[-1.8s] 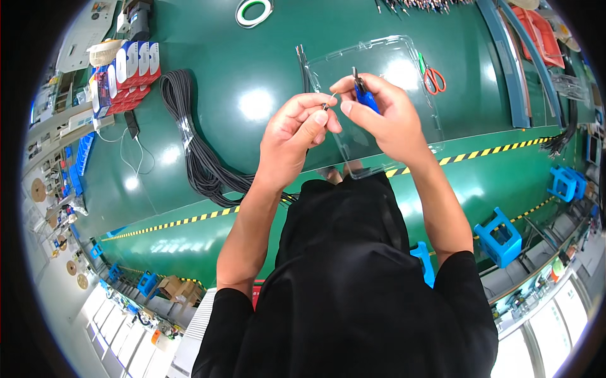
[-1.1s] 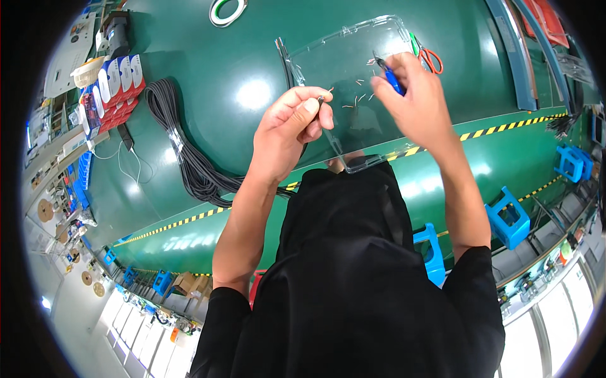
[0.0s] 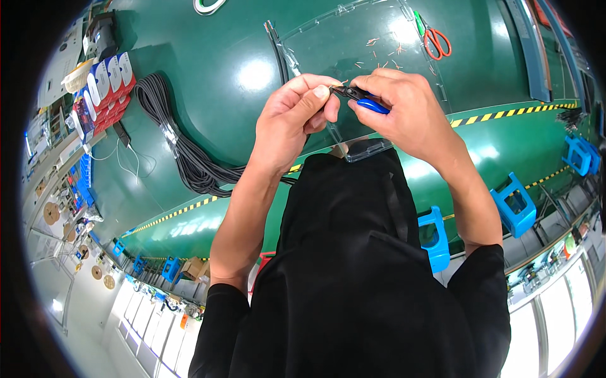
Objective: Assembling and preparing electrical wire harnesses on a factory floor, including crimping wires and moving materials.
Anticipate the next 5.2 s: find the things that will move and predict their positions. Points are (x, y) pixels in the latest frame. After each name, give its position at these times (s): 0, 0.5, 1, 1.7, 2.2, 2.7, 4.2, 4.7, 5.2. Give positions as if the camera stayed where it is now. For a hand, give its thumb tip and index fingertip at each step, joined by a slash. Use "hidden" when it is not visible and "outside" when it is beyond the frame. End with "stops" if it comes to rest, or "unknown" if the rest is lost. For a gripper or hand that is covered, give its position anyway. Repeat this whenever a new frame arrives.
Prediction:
blue-handled wire cutters: (365, 99) (368, 96) (383, 77) (315, 95) (263, 114) (330, 100) (274, 133) (286, 108) (370, 97)
black cable with stripped end: (329, 90) (338, 87) (313, 127) (269, 234) hidden hidden hidden hidden hidden
black cable with stripped end: (277, 55) (277, 55) (277, 55) (264, 63) (221, 93) (245, 168) (225, 152) (244, 157) (316, 131)
left hand: (322, 86)/(340, 87) (330, 83)/(345, 86) (318, 81)/(330, 84) (235, 227)/(234, 227) (222, 160)/(224, 149) (202, 123)/(213, 107) (233, 154)/(238, 141) (244, 157)/(260, 142) (311, 132)/(317, 104)
right hand: (360, 104)/(358, 85) (361, 102)/(364, 95) (375, 85)/(381, 67) (280, 89)/(284, 84) (260, 118)/(260, 107) (312, 101)/(312, 101) (241, 146)/(250, 139) (259, 127)/(267, 129) (341, 108)/(335, 109)

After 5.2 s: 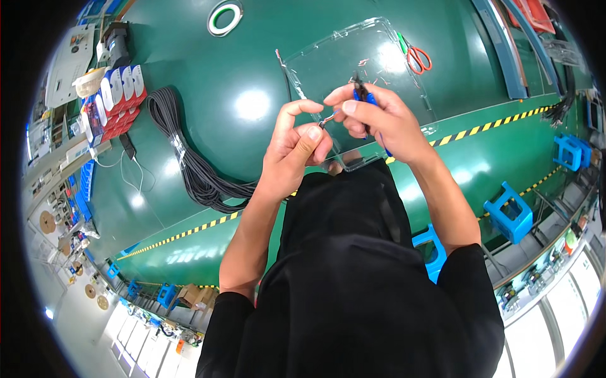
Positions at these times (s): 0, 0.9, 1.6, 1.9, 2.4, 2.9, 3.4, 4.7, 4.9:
blue-handled wire cutters: (364, 97) (376, 122) (376, 119) (377, 116) (387, 90) (375, 85) (372, 95) (379, 124) (380, 125)
black cable with stripped end: (322, 124) (342, 110) (349, 113) (350, 111) (349, 104) (338, 113) (337, 124) (347, 125) (347, 126)
left hand: (317, 126)/(321, 107) (341, 114)/(349, 108) (348, 114)/(354, 112) (348, 112)/(355, 110) (352, 108)/(341, 101) (341, 120)/(332, 111) (335, 129)/(339, 108) (347, 133)/(355, 117) (348, 133)/(356, 118)
right hand: (341, 107)/(336, 109) (375, 129)/(376, 107) (376, 129)/(377, 116) (373, 125)/(378, 119) (370, 97)/(372, 96) (351, 94)/(358, 86) (348, 107)/(352, 97) (383, 131)/(375, 116) (384, 131)/(376, 116)

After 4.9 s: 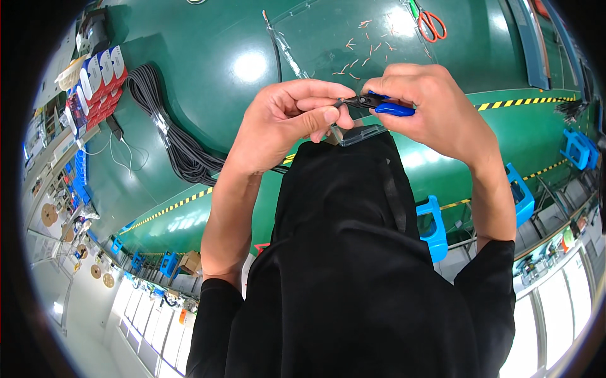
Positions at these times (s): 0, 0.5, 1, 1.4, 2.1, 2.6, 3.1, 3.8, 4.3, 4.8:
blue-handled wire cutters: (381, 104) (375, 99) (367, 94) (366, 94) (397, 69) (284, 69) (259, 80) (294, 93) (266, 68) (332, 61)
black cable with stripped end: (338, 103) (336, 92) (328, 86) (327, 85) (318, 70) (245, 162) (270, 219) hidden hidden hidden
black cable with stripped end: (276, 47) (276, 47) (276, 47) (276, 47) (276, 47) (273, 54) (243, 60) (221, 105) (230, 120) (278, 101)
left hand: (339, 113)/(350, 94) (336, 102)/(346, 85) (330, 93)/(337, 76) (327, 91)/(333, 75) (319, 73)/(320, 65) (200, 112)/(209, 98) (216, 226)/(212, 227) (218, 109)/(237, 97) (227, 118)/(240, 103) (278, 109)/(291, 92)
right hand: (385, 111)/(376, 91) (371, 107)/(366, 92) (368, 101)/(363, 77) (366, 103)/(364, 84) (389, 76)/(386, 42) (287, 75)/(294, 67) (269, 86)/(271, 78) (264, 112)/(278, 102) (236, 95)/(256, 82) (302, 87)/(310, 77)

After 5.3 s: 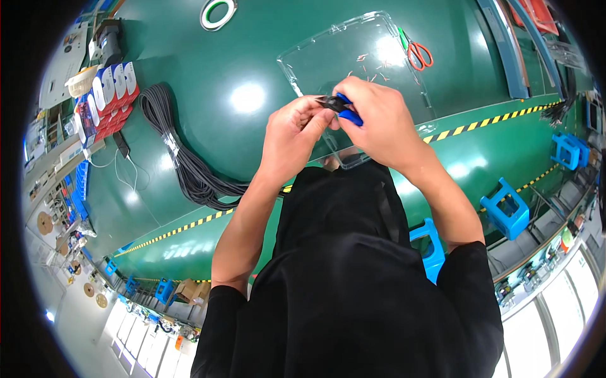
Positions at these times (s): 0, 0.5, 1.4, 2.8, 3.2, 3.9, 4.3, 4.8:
blue-handled wire cutters: (342, 107) (374, 109) (373, 113) (391, 83) (326, 101) (249, 126) (357, 146) (441, 191)
black cable with stripped end: (320, 104) (354, 95) (362, 98) (323, 80) (262, 127) hidden hidden hidden
left hand: (328, 113)/(332, 106) (339, 106)/(346, 100) (343, 107)/(353, 106) (317, 85)/(326, 87) (286, 111)/(295, 104) (251, 262)/(246, 265) (281, 160)/(276, 156) (301, 119)/(291, 117)
right hand: (336, 111)/(344, 95) (371, 116)/(373, 99) (367, 125)/(367, 119) (390, 91)/(394, 78) (325, 113)/(326, 95) (261, 131)/(262, 121) (355, 158)/(359, 150) (438, 195)/(436, 193)

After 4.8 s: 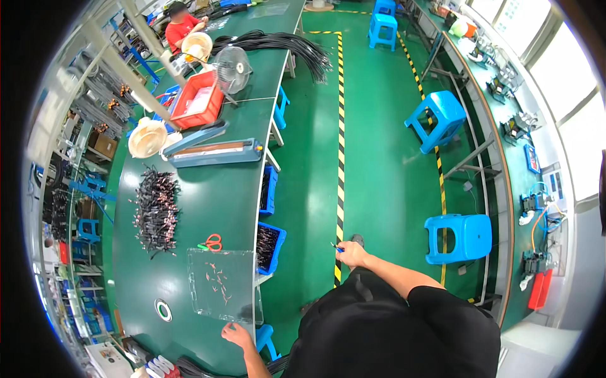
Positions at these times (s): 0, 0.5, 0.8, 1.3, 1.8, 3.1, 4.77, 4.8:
blue-handled wire cutters: (338, 249) (369, 176) (384, 163) (401, 146) (406, 84) (407, 75) (290, 35) (288, 35)
left hand: (235, 321)/(233, 324) (315, 200)/(315, 204) (318, 140)/(318, 146) (322, 82)/(322, 85) (320, 65)/(319, 72) (324, 61)/(326, 64) stops
right hand: (338, 255)/(341, 253) (370, 184)/(372, 183) (425, 207)/(429, 208) (401, 152)/(401, 155) (405, 90)/(404, 92) (407, 79)/(409, 83) (294, 39)/(292, 37) (290, 38)/(289, 36)

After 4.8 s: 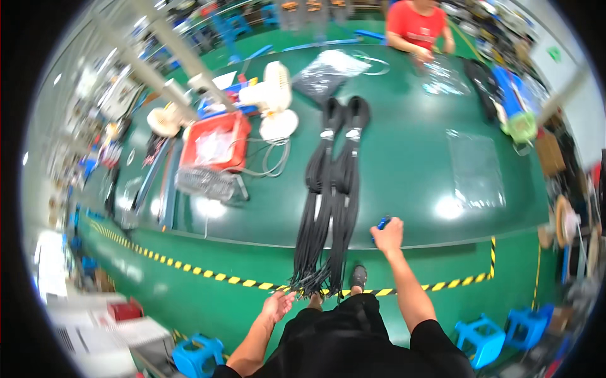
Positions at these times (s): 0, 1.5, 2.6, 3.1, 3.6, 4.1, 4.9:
blue-handled wire cutters: (383, 224) (390, 212) stops
left hand: (282, 292)/(286, 292) (168, 320)/(174, 304) (159, 253)/(160, 254) (159, 260)/(162, 260) (182, 260)/(183, 260) (195, 264)/(196, 265) (186, 277)/(188, 279)
right hand: (373, 231)/(388, 224) (200, 298)/(207, 291) (187, 251)/(194, 246) (191, 254)/(200, 253) (218, 258)/(228, 256) (293, 257)/(309, 256) (286, 254)/(303, 252)

